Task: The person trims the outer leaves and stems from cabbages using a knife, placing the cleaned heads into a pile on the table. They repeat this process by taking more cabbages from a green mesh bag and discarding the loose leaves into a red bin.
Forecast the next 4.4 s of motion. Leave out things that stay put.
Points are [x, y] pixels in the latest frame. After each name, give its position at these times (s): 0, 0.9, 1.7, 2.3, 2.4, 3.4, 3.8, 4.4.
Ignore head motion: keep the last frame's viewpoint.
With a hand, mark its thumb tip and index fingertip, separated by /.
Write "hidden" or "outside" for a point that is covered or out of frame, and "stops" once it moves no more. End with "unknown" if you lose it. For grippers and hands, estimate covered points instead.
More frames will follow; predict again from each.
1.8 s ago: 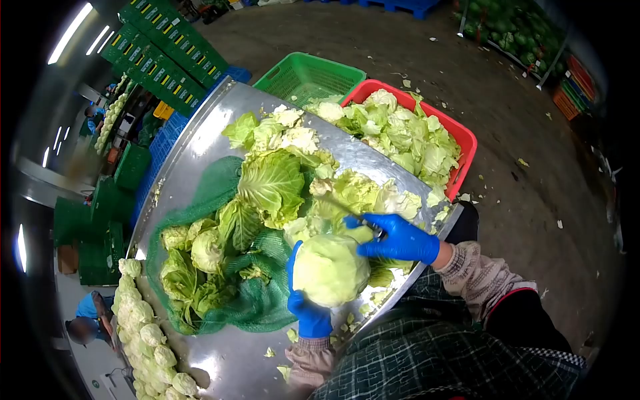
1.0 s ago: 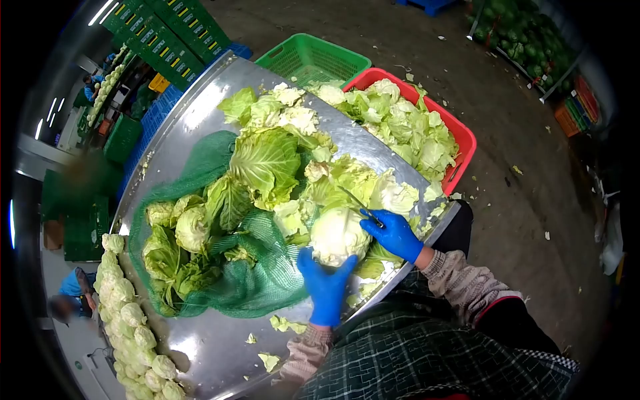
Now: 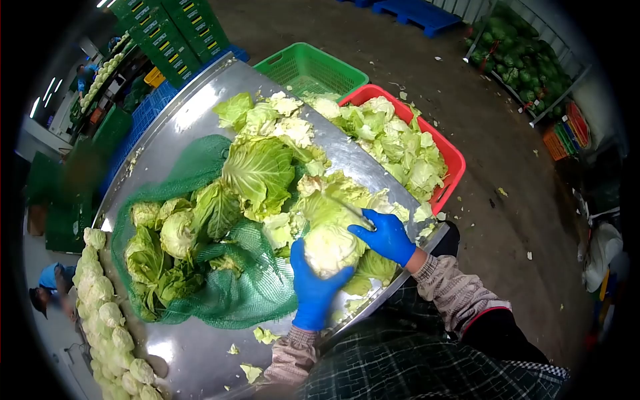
knife: [356, 214] [356, 248] [340, 226] [340, 225] hidden hidden hidden [321, 229]
pale cabbage head: [331, 250] [338, 249] [334, 271] [307, 280] [303, 273] [181, 342] [150, 364] [129, 339]
bunch of loose cabbage leaves: [342, 201] [342, 201] [342, 201] [342, 201] [342, 201] [373, 139] [350, 143] [350, 143]
left hand: [350, 267]/[305, 242] [359, 266]/[312, 234] [353, 287]/[305, 263] [302, 289]/[287, 269] [291, 292]/[279, 265] [173, 370]/[167, 346] [146, 366]/[144, 358] [178, 232]/[164, 232]
right hand: [357, 221]/[358, 213] [371, 253]/[383, 247] [331, 235]/[334, 221] [335, 247]/[336, 239] [329, 275]/[329, 247] [381, 124]/[379, 129] [377, 166]/[379, 170] [323, 253]/[324, 249]

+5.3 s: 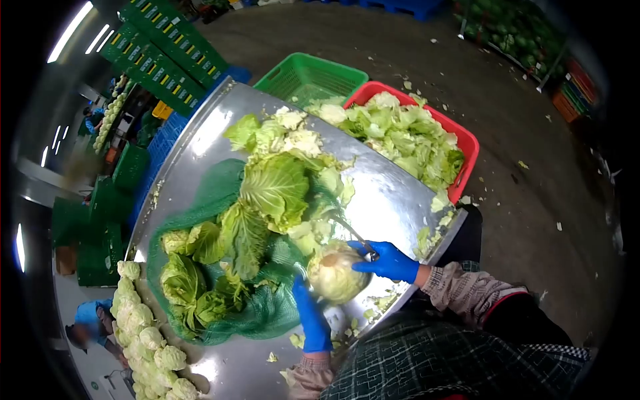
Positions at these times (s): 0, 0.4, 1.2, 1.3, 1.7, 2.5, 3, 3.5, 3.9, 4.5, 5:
knife: [356, 236] [368, 240] [362, 220] [358, 223] [372, 239] [356, 252] [360, 258] [363, 226] [356, 190] [375, 236] [386, 227]
pale cabbage head: [337, 272] [359, 250] [350, 254] [350, 255] [358, 257] [354, 264] [347, 268] [356, 274] [353, 282] [363, 242] [368, 239]
left hand: [305, 286]/[302, 275] [383, 263]/[331, 234] [377, 271]/[326, 253] [368, 280]/[325, 259] [370, 261]/[334, 245] [358, 275]/[333, 253] [352, 277]/[315, 260] [371, 286]/[326, 271] [345, 279]/[326, 266] [385, 261]/[332, 227] [398, 255]/[342, 221]
right hand: [355, 268]/[348, 239] [394, 255]/[384, 237] [369, 234]/[366, 226] [366, 234]/[360, 225] [382, 250]/[377, 231] [368, 258]/[366, 245] [378, 270]/[374, 249] [371, 239]/[371, 232] [356, 202]/[358, 191] [393, 250]/[389, 231] [405, 238]/[401, 230]

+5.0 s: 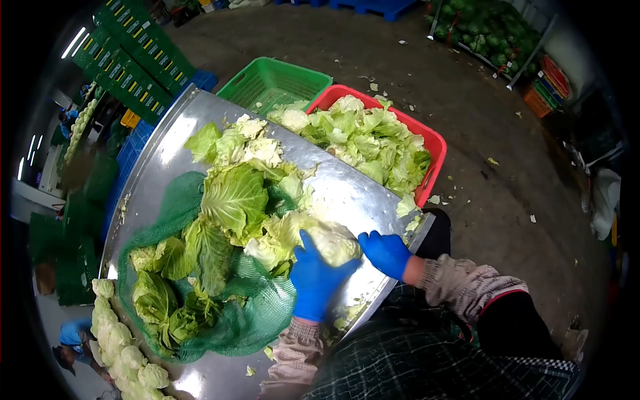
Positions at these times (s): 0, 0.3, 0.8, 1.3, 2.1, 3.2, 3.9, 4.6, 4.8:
knife: [350, 237] [341, 233] [296, 192] [341, 242] [332, 235] [330, 196] [320, 259] [326, 229] [312, 261]
pale cabbage head: [331, 250] [322, 258] [316, 277] [328, 258] [311, 267] [315, 278] [307, 282] [311, 280] [318, 284]
left hand: [363, 266]/[302, 234] [341, 281]/[289, 253] [314, 295]/[295, 292] [347, 274]/[300, 247] [324, 271]/[285, 259] [331, 294]/[290, 267] [288, 283]/[290, 272] [322, 290]/[284, 272] [337, 296]/[292, 275]
right hand: [370, 247]/[365, 239] [349, 249]/[345, 239] [302, 213]/[308, 207] [346, 257]/[345, 232] [334, 240]/[335, 229] [334, 210]/[343, 213] [317, 281]/[314, 252] [325, 236]/[329, 228] [323, 275]/[319, 249]

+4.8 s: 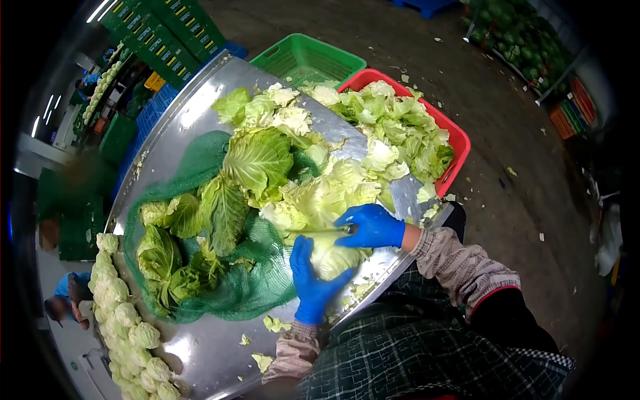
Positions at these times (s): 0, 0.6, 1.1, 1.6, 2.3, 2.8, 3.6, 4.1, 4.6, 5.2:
knife: [330, 231] [347, 208] [340, 199] [344, 187] [352, 233] [359, 217] [352, 222] [349, 218] [353, 201] [343, 222]
pale cabbage head: [333, 254] [326, 252] [329, 255] [330, 259] [328, 250] [322, 248] [318, 249] [311, 249] [305, 251] [303, 240]
left hand: [350, 269]/[309, 241] [322, 259]/[297, 239] [324, 261]/[301, 242] [337, 274]/[301, 239] [326, 255]/[296, 241] [331, 258]/[278, 238] [329, 260]/[272, 242] [326, 260]/[270, 242] [314, 254]/[258, 239] [290, 249]/[265, 240]
right hand: [339, 245]/[338, 220] [347, 222]/[347, 203] [355, 208]/[356, 202] [352, 199]/[361, 199] [354, 244]/[354, 234] [346, 232]/[351, 213] [345, 233]/[347, 225] [338, 226]/[345, 219] [362, 218]/[366, 218] [333, 232]/[337, 216]

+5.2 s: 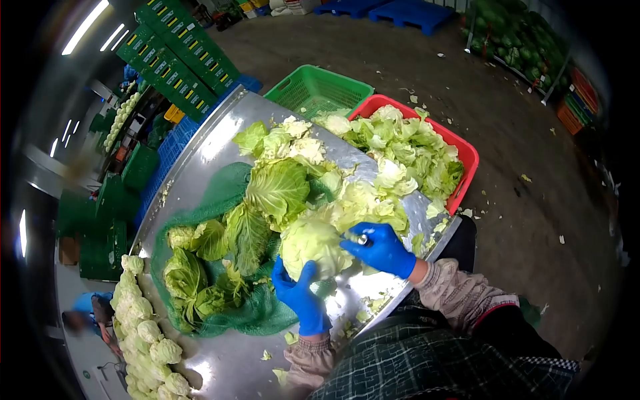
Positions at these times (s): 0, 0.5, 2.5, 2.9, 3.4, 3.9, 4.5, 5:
knife: [352, 238] [353, 202] [354, 260] [346, 224] [339, 192] [267, 228] [240, 231] [335, 226]
pale cabbage head: [313, 250] [324, 263] [314, 272] [242, 347] [173, 371] stops
large cabbage with brown stem: [185, 274] [185, 274] [185, 274] [185, 274] [185, 274] [195, 262] [241, 265] [364, 290]
bunch of loose cabbage leaves: [362, 210] [362, 210] [362, 210] [371, 199] [379, 146] [412, 162] stops
left hand: [307, 264]/[284, 257] [288, 270]/[318, 252] [327, 285]/[324, 267] [218, 367]/[217, 348] [164, 331]/[164, 325] [178, 266]/[178, 269] [208, 277]/[199, 272] [266, 264]/[244, 260]
right hand: [343, 247]/[347, 233] [355, 228]/[356, 214] [337, 258]/[334, 246] [383, 184]/[385, 189] [342, 179]/[343, 176] [269, 247]/[272, 246] [242, 236]/[251, 255] [332, 247]/[333, 240]

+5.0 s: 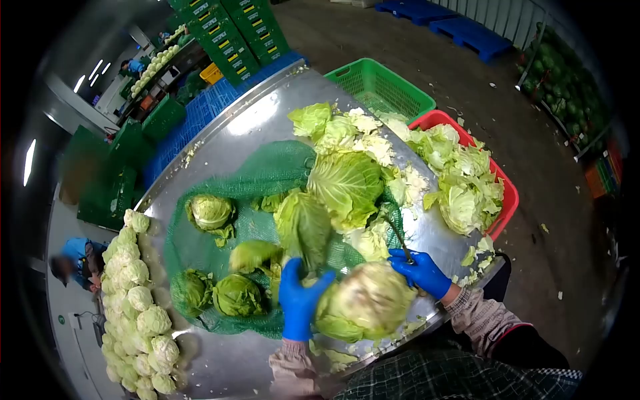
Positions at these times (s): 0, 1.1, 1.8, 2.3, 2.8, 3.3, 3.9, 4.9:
knife: [402, 243] [429, 227] [437, 196] [441, 187] [444, 178] [448, 168] [416, 209] [389, 201]
leafy green cabbage: [304, 232] [409, 224] [399, 223] [401, 228] [399, 230] [382, 230] [380, 228] [378, 205]
left hand: [318, 270]/[288, 258] [432, 241]/[412, 194] [433, 239]/[398, 200] [420, 228]/[392, 195] [415, 235]/[390, 217] [390, 222]/[368, 214] [381, 213]/[362, 207] [405, 217]/[364, 188]
right hand: [396, 265]/[393, 257] [443, 249]/[441, 238] [438, 205]/[438, 200] [429, 230]/[427, 216] [424, 215]/[423, 216] [446, 183]/[451, 177] [409, 221]/[411, 209] [404, 213]/[401, 191]

